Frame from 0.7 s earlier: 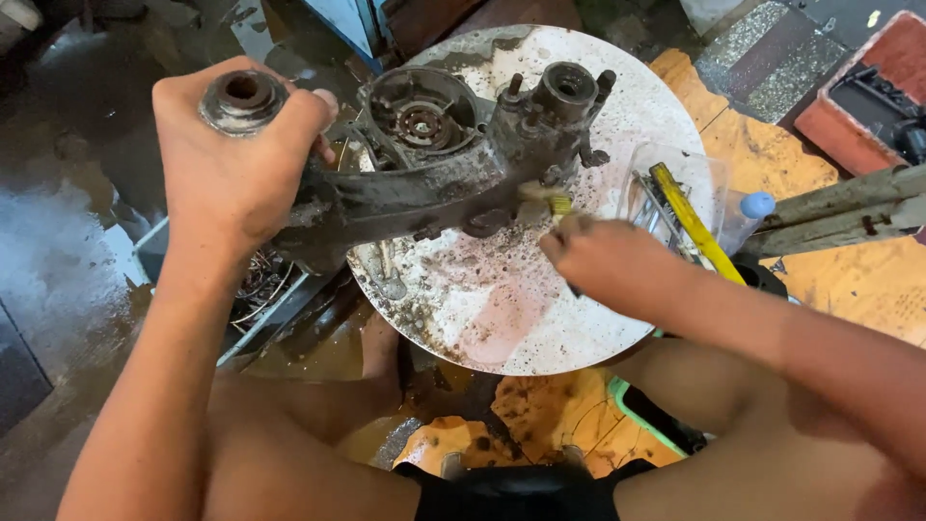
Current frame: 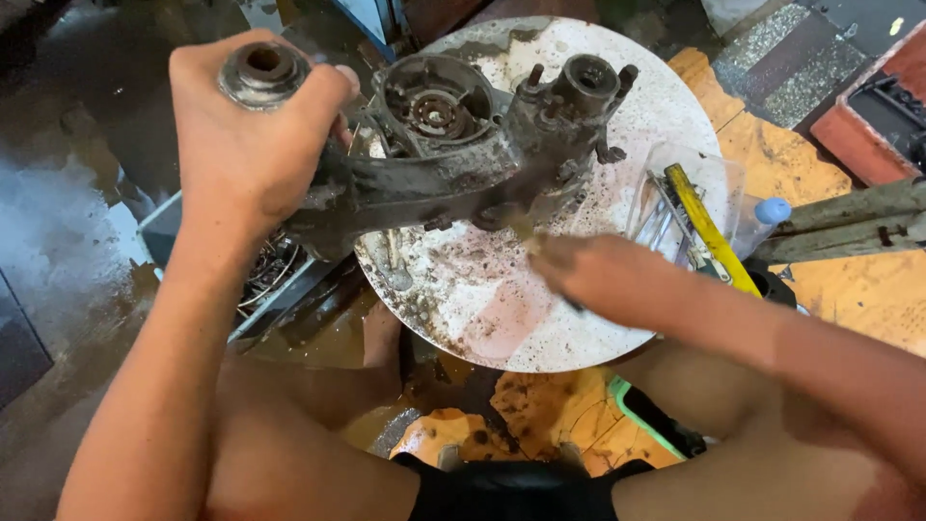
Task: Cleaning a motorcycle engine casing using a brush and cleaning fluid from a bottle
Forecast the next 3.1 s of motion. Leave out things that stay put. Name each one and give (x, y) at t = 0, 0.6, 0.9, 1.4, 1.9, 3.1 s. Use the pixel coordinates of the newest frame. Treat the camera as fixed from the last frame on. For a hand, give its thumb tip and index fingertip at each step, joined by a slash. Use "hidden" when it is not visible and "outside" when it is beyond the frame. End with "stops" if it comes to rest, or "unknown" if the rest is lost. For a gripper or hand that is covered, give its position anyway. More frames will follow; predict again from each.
small black-handled brush: (531, 243) (587, 245) (563, 232) (650, 185) (650, 169) (656, 159)
left hand: (342, 69)/(337, 131) (342, 73)/(336, 121) (341, 78)/(331, 132) (332, 98)/(320, 118) stops
right hand: (559, 278)/(548, 274) (594, 254)/(612, 265) (580, 264)/(573, 266) (677, 224)/(657, 224) (634, 169)/(631, 181) (635, 154)/(626, 170)

